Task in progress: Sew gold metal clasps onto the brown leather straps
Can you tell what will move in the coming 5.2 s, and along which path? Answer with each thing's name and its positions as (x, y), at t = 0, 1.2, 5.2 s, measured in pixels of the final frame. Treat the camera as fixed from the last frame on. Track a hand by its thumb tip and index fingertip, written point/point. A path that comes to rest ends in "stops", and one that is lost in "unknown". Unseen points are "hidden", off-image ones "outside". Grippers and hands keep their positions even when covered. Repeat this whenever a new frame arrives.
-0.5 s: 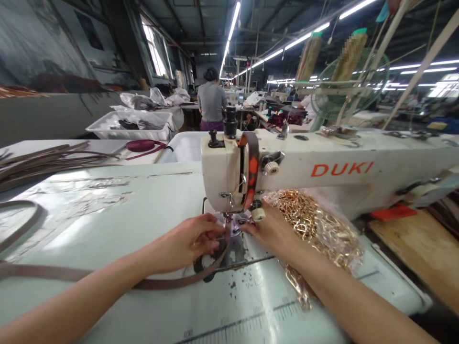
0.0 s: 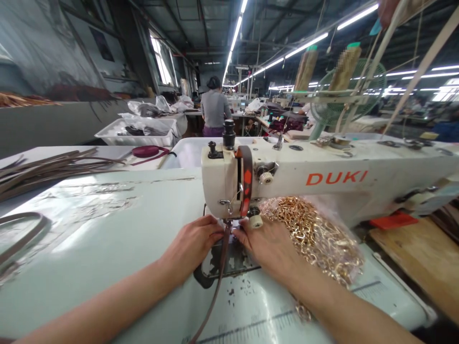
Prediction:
brown leather strap with gold clasp: (215, 291) (236, 279) (222, 264)
left hand: (220, 231)/(227, 232) (231, 277)/(236, 241) (230, 316)/(229, 252)

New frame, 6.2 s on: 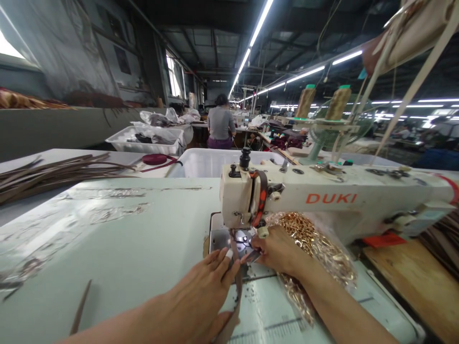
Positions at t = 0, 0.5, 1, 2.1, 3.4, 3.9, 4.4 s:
brown leather strap with gold clasp: (239, 287) (240, 284) (240, 284) (241, 285) (236, 255) (233, 235) (227, 231)
left hand: (227, 312)/(243, 265) (230, 311)/(244, 264) (230, 314)/(243, 263) (238, 313)/(244, 262) (241, 275)/(238, 275) (234, 243)/(237, 247) (234, 239)/(238, 235)

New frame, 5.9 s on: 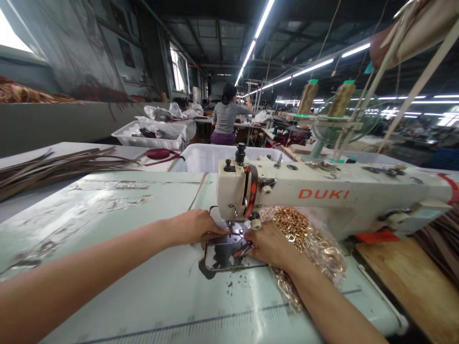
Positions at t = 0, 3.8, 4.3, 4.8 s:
brown leather strap with gold clasp: (196, 194) hidden (231, 244) (225, 236)
right hand: (236, 253)/(251, 246) (243, 251)/(253, 248) (240, 251)/(253, 249) (248, 248)/(252, 251)

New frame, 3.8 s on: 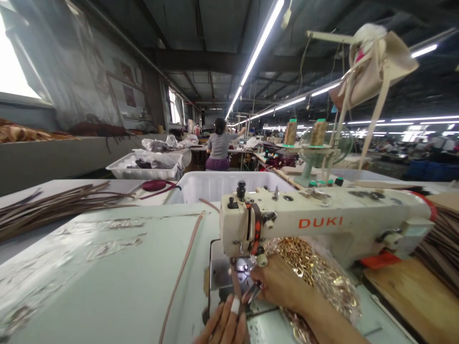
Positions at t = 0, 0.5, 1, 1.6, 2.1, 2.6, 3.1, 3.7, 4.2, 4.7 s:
brown leather strap with gold clasp: hidden (237, 287) (230, 278) (232, 282) (237, 291) (238, 290) (237, 289) (238, 290) (237, 298) (237, 294)

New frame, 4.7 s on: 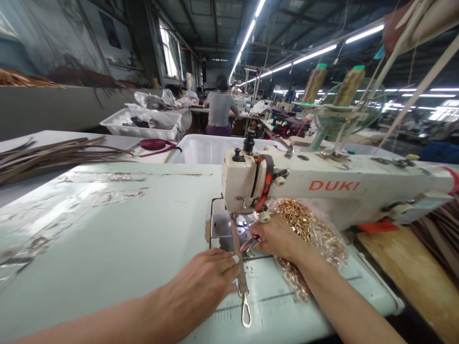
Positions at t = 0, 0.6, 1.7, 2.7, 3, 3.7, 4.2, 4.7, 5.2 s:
brown leather strap with gold clasp: (236, 241) (235, 231) (188, 199) outside outside outside outside outside outside
thread snips: (252, 245) (252, 242) (254, 259) outside outside hidden hidden hidden hidden
left hand: (243, 288)/(246, 281) (237, 247)/(243, 250) (213, 234)/(216, 236) outside outside outside/(102, 333) (82, 311)/(108, 305) (76, 315)/(107, 307) (108, 250)/(114, 257)
right hand: (247, 244)/(259, 241) (254, 239)/(258, 239) (250, 258)/(260, 262) unknown

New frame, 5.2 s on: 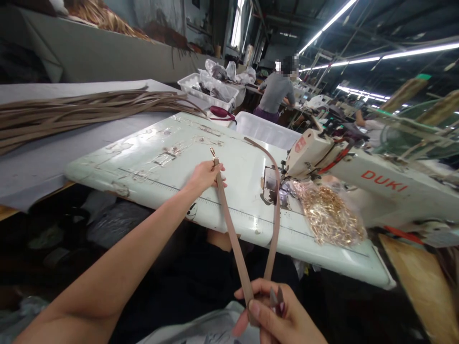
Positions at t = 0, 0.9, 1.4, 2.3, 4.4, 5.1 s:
brown leather strap with gold clasp: (268, 272) (276, 268) (284, 242) (287, 241) (207, 235) (155, 261)
thread snips: (278, 301) (307, 270) (315, 259) (317, 261) (242, 241) (194, 251)
left hand: (224, 163)/(222, 169) (246, 204)/(243, 219) (284, 283)/(277, 296) (286, 280)/(275, 296) (105, 207)/(127, 228) (144, 220)/(162, 235)
right hand: (252, 298)/(240, 294) (284, 257)/(271, 252) (296, 250)/(282, 255) (300, 251)/(286, 261) (211, 254)/(204, 257) (148, 264)/(154, 251)

